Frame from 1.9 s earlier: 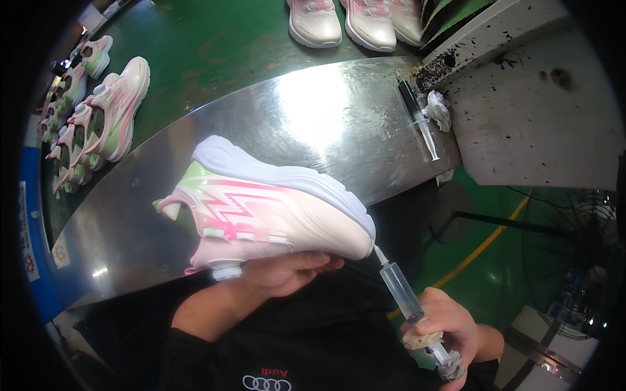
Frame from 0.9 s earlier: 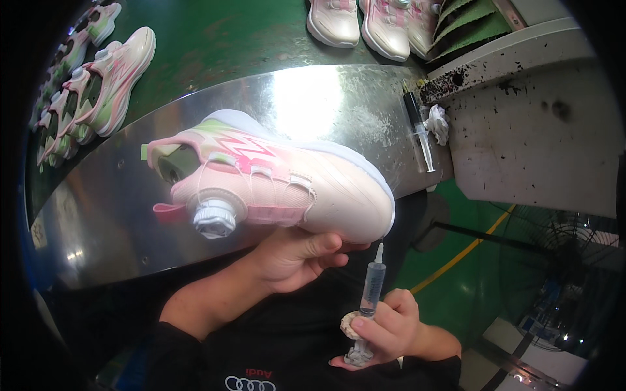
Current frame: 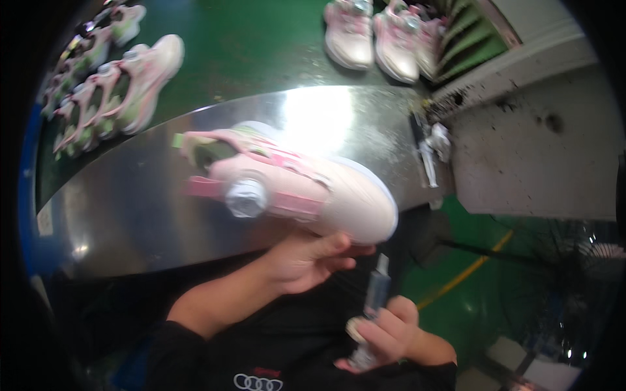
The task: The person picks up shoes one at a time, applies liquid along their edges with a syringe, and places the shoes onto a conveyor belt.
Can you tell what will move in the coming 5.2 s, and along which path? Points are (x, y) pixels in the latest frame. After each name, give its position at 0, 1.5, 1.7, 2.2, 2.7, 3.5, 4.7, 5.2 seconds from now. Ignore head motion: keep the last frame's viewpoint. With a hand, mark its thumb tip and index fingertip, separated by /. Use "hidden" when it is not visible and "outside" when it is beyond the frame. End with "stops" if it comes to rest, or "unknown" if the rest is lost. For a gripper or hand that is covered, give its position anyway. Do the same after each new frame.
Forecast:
clear syringe with padded plunger: (373, 308) (343, 167) (341, 167) (340, 196) (378, 214) (392, 226) (283, 296) (298, 270)
pink and white sneaker: (289, 186) (295, 28) stops
pink and white sneaker: (149, 83) (138, 93) (135, 93) (154, 178) (190, 167) (212, 211) (219, 247) (205, 232)
left hand: (347, 239)/(364, 224) (116, 121)/(106, 113) (120, 115)/(113, 104) (152, 252)/(112, 203) (158, 115)/(157, 133) (151, 185)/(177, 129) (180, 271)/(169, 180) (160, 232)/(163, 150)
right hand: (342, 353)/(361, 325) (308, 228)/(340, 166) (306, 226)/(338, 164) (313, 234)/(345, 162) (378, 267)/(385, 183) (492, 346)/(401, 202) (494, 382)/(297, 317) (455, 375)/(324, 272)

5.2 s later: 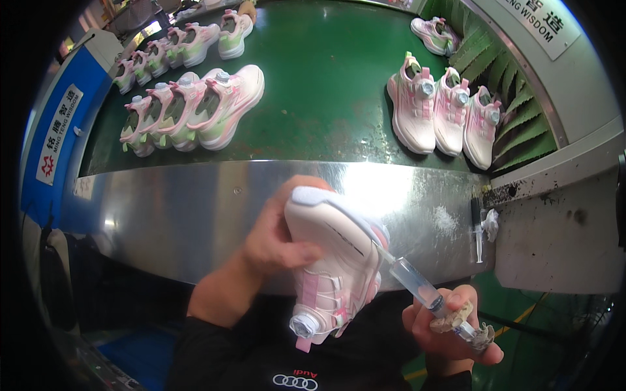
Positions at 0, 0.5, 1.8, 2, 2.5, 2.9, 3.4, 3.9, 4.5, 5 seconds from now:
clear syringe with padded plunger: (432, 298) (412, 293) (397, 327) (395, 322) (379, 309) (369, 317) (370, 328) (397, 369) (432, 371) (418, 364)
pink and white sneaker: (333, 262) (328, 240) (319, 236) (319, 239) (288, 248) (290, 268) (312, 279) (316, 281) (345, 278) (355, 276)
left hand: (316, 256)/(327, 189) (300, 211)/(324, 172) (284, 161)/(318, 160) (274, 163)/(306, 165) (213, 219)/(220, 206) (220, 290)/(216, 254) (271, 340)/(276, 296) (308, 348)/(334, 314) (364, 322)/(381, 302) (379, 312)/(393, 289)
right hand: (501, 357)/(453, 298) (478, 359)/(425, 297) (446, 379)/(403, 327) (439, 377)/(401, 323) (405, 374)/(379, 309) (386, 383)/(370, 317) outside/(371, 331) outside/(397, 374) outside/(435, 385) outside/(413, 384)

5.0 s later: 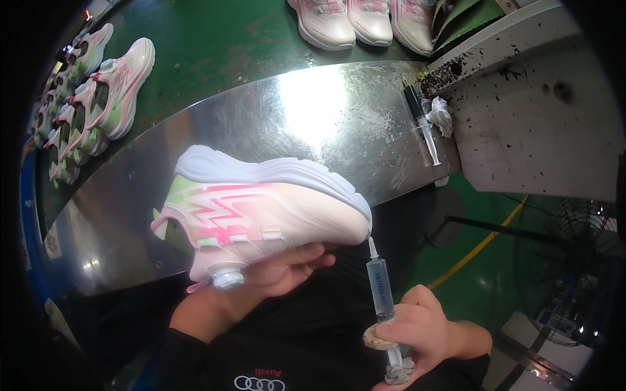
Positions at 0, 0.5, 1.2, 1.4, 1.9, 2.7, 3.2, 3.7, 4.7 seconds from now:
clear syringe with padded plunger: (384, 306) (369, 305) (360, 302) (360, 302) (403, 234) (350, 154) (353, 155) (355, 158) (399, 193)
pink and white sneaker: (262, 211) (258, 201) (256, 193) (246, 203) (221, 229) (283, 14) stops
pink and white sneaker: (124, 88) (124, 88) (124, 88) (124, 88) (124, 88) (124, 88) (126, 83) (141, 158) (202, 180)
right hand: outside/(380, 336) (350, 359)/(352, 324) (342, 342)/(345, 319) (343, 341)/(345, 317) (357, 301)/(393, 256) (329, 211)/(351, 156) (323, 217)/(349, 157) (325, 218)/(351, 157) (423, 278)/(401, 170)

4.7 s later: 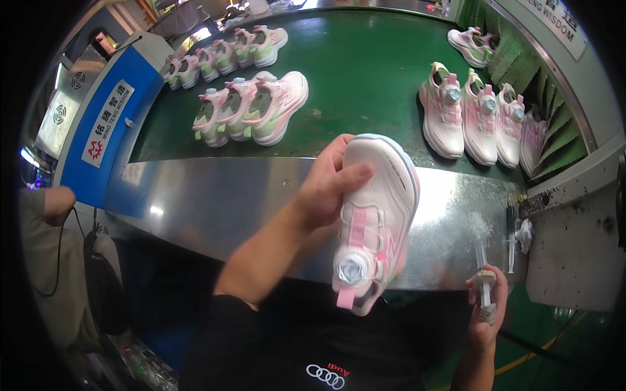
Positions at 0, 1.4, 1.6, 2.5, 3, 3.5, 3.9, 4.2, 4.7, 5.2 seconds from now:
clear syringe with padded plunger: (484, 277) (445, 292) (449, 291) (432, 293) (418, 317) (416, 327) (413, 327) (406, 318) (392, 308) (387, 319)
pink and white sneaker: (377, 223) (361, 264) (360, 258) (352, 234) (351, 228) (350, 230) (349, 232) (328, 235) (301, 248) (315, 273)
left hand: (371, 167)/(372, 153) (354, 265)/(371, 208) (350, 253)/(366, 200) (330, 192)/(347, 162) (322, 164)/(352, 162) (322, 152)/(356, 162) (323, 152)/(356, 161) (291, 165)/(315, 173) (236, 231)/(248, 223) (267, 310)/(279, 282)
right hand: (483, 329)/(487, 264) (534, 355)/(463, 292) (525, 359)/(462, 293) (488, 362)/(440, 292) (459, 386)/(423, 320) outside/(422, 331) (441, 390)/(416, 332) (425, 384)/(408, 323) (398, 379)/(392, 311) (391, 390)/(386, 320)

